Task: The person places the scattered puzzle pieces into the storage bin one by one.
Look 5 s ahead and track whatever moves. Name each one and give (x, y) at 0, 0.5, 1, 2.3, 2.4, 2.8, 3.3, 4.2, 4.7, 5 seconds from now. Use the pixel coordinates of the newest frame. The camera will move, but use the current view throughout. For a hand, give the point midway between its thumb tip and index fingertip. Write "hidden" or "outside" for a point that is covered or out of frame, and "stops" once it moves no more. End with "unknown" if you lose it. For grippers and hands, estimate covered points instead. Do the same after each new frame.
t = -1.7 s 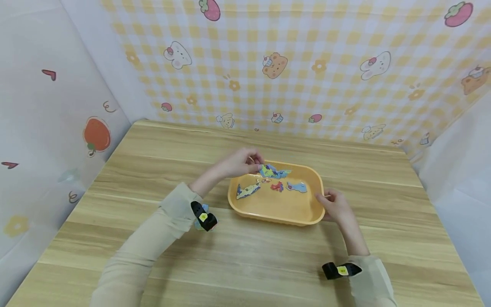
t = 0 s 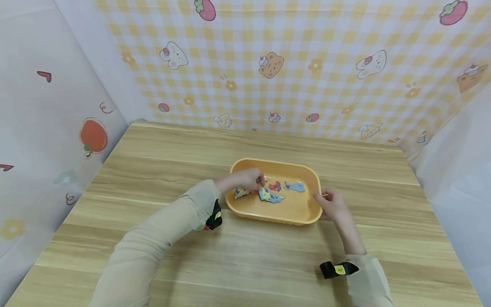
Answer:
light blue and white puzzle piece: (199, 209) (199, 209) (199, 209) (197, 209) (196, 209) (198, 205) (206, 184) (232, 162) (245, 156) (252, 156)
left hand: (259, 189) (258, 188) (245, 175) (188, 211) (188, 212) (190, 205) (198, 187) (226, 166) (240, 161) (246, 161)

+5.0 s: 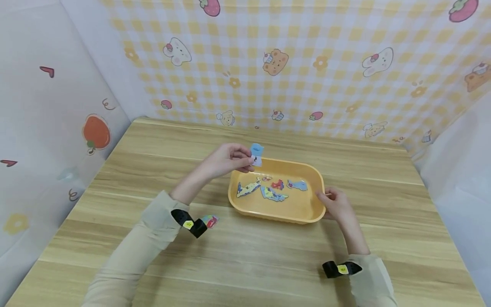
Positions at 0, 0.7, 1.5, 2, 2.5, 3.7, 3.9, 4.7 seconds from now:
light blue and white puzzle piece: (256, 154) (272, 157) (285, 161) (290, 173) (298, 185) (300, 198) stops
left hand: (250, 159) (265, 160) (278, 163) (286, 171) (292, 181) (298, 192) (296, 188) (242, 164)

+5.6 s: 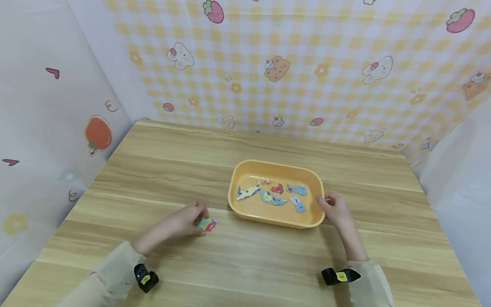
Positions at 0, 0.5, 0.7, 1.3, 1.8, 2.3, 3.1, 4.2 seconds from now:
green and red puzzle piece: (206, 225) (208, 224) (210, 220) (213, 193) (239, 178) (263, 172) (269, 170) (261, 198)
left hand: (202, 228) (203, 225) (203, 219) (206, 195) (231, 179) (255, 174) (262, 171) (259, 193)

